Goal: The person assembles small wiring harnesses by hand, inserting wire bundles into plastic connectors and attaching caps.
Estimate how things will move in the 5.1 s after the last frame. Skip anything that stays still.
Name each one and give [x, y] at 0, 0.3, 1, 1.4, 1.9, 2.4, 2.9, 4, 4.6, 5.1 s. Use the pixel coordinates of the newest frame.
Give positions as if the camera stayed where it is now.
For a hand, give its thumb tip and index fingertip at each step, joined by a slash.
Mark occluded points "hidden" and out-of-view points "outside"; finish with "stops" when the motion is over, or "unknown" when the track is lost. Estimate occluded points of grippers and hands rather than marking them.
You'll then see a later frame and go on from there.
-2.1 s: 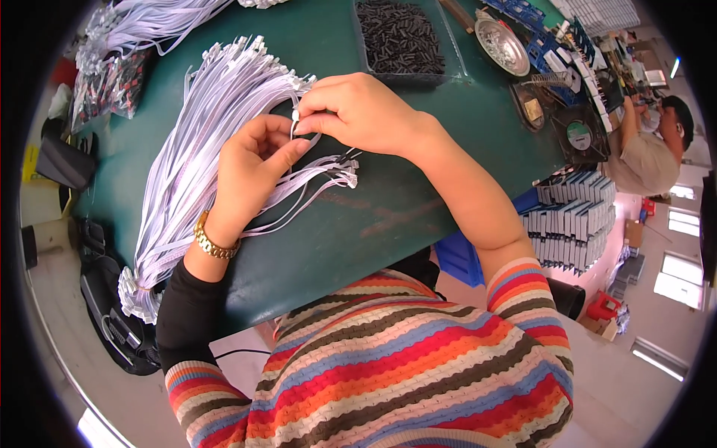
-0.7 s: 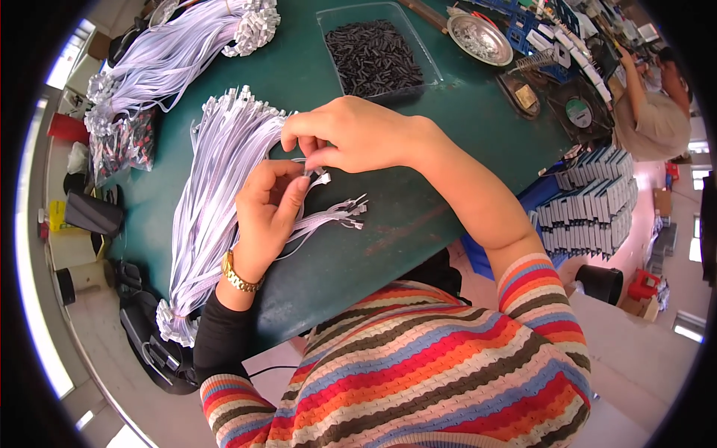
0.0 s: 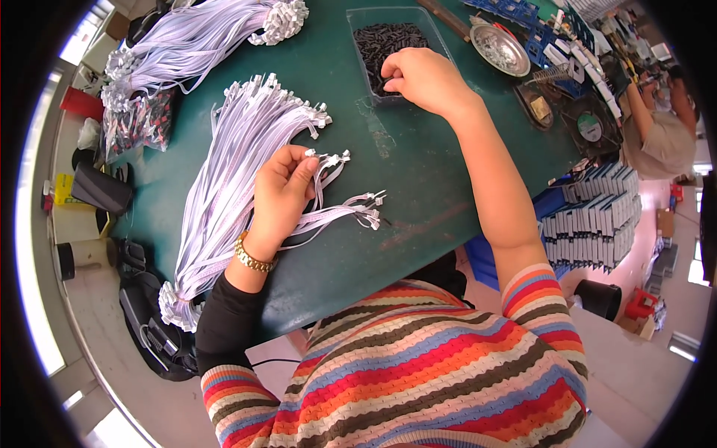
small black sleeve: hidden [382, 79] [317, 108] [311, 147] [317, 146] stops
right hand: [392, 83]/[392, 75] [387, 76]/[387, 70] [327, 117]/[316, 104] [322, 138]/[313, 135] [330, 137]/[319, 135] [325, 151]/[321, 142] [326, 144]/[322, 137] [329, 140]/[324, 135] [327, 144]/[321, 138] [327, 147]/[320, 141]

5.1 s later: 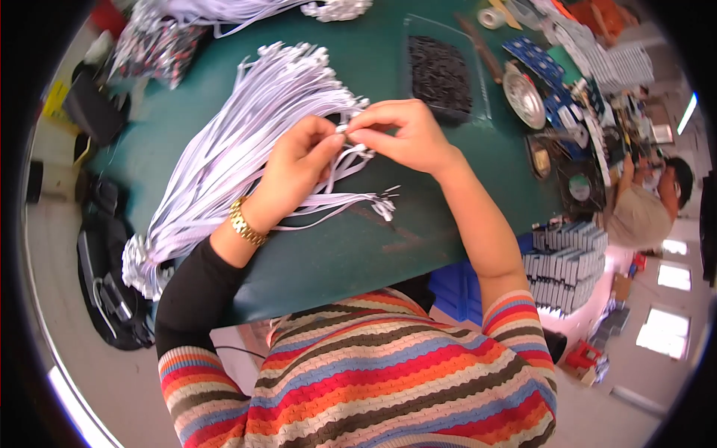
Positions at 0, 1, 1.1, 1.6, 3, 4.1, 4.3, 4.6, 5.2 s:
black square cooling fan: [580, 187] [580, 187] [580, 187] [579, 188] [533, 176] stops
white ribbon cable with connector: [341, 131] [311, 138] [317, 136] [314, 134] [320, 133] [336, 137] [339, 138] [347, 142] [349, 156]
left hand: [339, 138]/[337, 141] [315, 142]/[315, 145] [320, 139]/[319, 144] [318, 139]/[317, 142] [324, 138]/[322, 142] [337, 142]/[338, 143] [341, 146]/[341, 146] [341, 155]/[337, 159] [343, 161]/[340, 158]
right hand: [355, 138]/[349, 130] [589, 154]/[593, 157] [603, 197]/[609, 204] [592, 200]/[595, 197] [547, 195]/[553, 195] [358, 141]/[352, 133] [354, 137]/[350, 131] [362, 135]/[359, 128] [355, 147]/[348, 144]

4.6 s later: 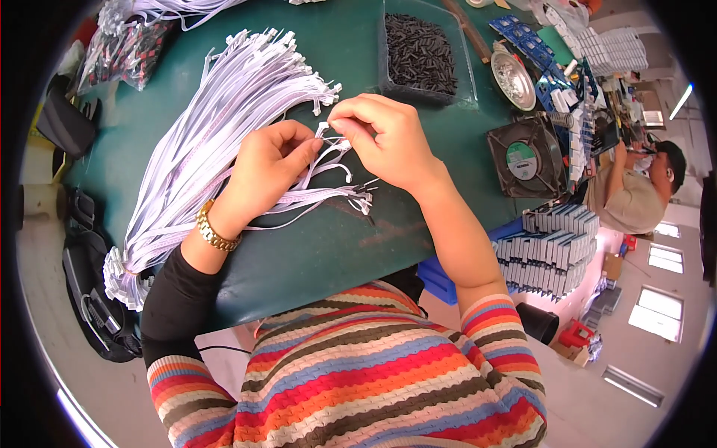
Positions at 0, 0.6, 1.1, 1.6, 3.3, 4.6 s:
white ribbon cable with connector: [322, 131] [324, 146] [314, 137] [304, 137] hidden [312, 139]
right hand: [337, 124]/[334, 116] [330, 137]/[323, 134] [326, 134]/[324, 129] [373, 150]/[385, 138] [334, 130]/[333, 123] [324, 145]/[323, 135]

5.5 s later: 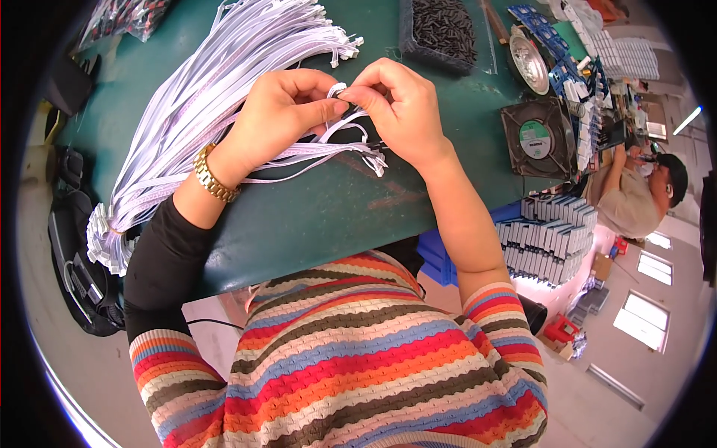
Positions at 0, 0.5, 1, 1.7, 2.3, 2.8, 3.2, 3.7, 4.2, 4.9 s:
white ribbon cable with connector: [336, 92] [330, 105] [314, 106] [313, 110] [318, 102] [319, 97] [322, 94] [327, 95] [330, 94] [333, 94]
small bunch of white cables: [328, 151] [328, 151] [328, 151] [326, 154] [325, 143] [321, 141] [325, 136] [326, 135] [332, 133] [336, 133]
small black sleeve: [337, 99] [339, 106] [326, 113] hidden hidden hidden hidden hidden hidden hidden
small black sleeve: hidden hidden hidden hidden hidden hidden hidden [429, 21] [384, 117] [370, 108]
left hand: [345, 105]/[343, 103] [334, 119]/[338, 114] [316, 122]/[319, 114] [323, 180]/[321, 123] [329, 141]/[332, 122] [333, 128]/[342, 114] [340, 123]/[346, 113] [340, 120]/[343, 117] stops
right hand: [345, 92]/[357, 92] [345, 107]/[360, 105] [389, 165]/[402, 149] [377, 174]/[385, 152] [384, 172]/[389, 154] [400, 144]/[405, 135] [429, 31]/[431, 21] [435, 29]/[435, 21] [401, 117]/[432, 73] [385, 120]/[408, 77]

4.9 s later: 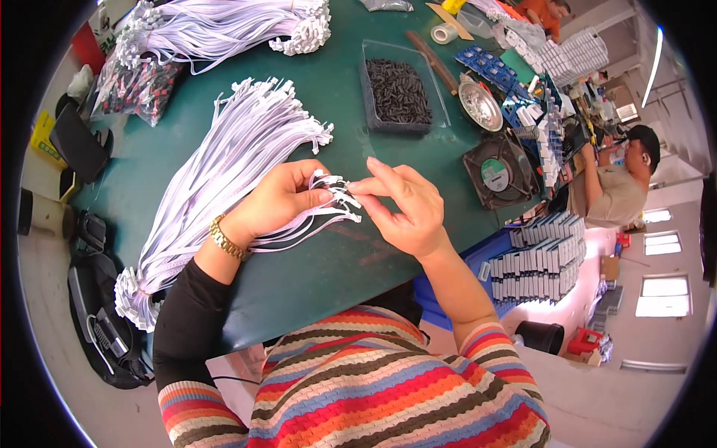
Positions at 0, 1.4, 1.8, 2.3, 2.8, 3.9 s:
small bunch of white cables: [325, 207] [326, 210] [325, 211] [325, 213] [318, 212] [339, 229]
left hand: [331, 194]/[332, 191] [336, 198]/[333, 191] [336, 197]/[331, 195] [334, 199]/[330, 199] [332, 197]/[329, 195] [337, 246]/[347, 211]
right hand: [361, 191]/[368, 158] [354, 191]/[356, 186] [347, 189]/[348, 184] [345, 188]/[343, 183] [362, 232]/[354, 182] [372, 199]/[359, 186]

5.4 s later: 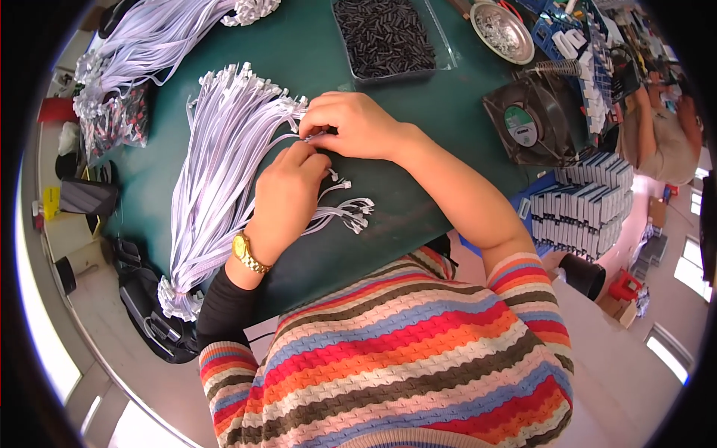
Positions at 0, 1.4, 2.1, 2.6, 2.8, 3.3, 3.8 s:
small black sleeve: hidden hidden [347, 63] [305, 136] [307, 135] [306, 139] hidden
left hand: [320, 173]/[324, 161] [296, 149]/[294, 155] [305, 152]/[303, 156] [308, 154]/[304, 157] [309, 155]/[305, 158] [308, 155]/[304, 156] [308, 156]/[310, 150]
right hand: [311, 143]/[309, 133] [338, 83]/[343, 80] [350, 64]/[350, 57] [314, 134]/[315, 129] [317, 134]/[315, 128] [316, 141]/[314, 135] [388, 52]/[392, 46]

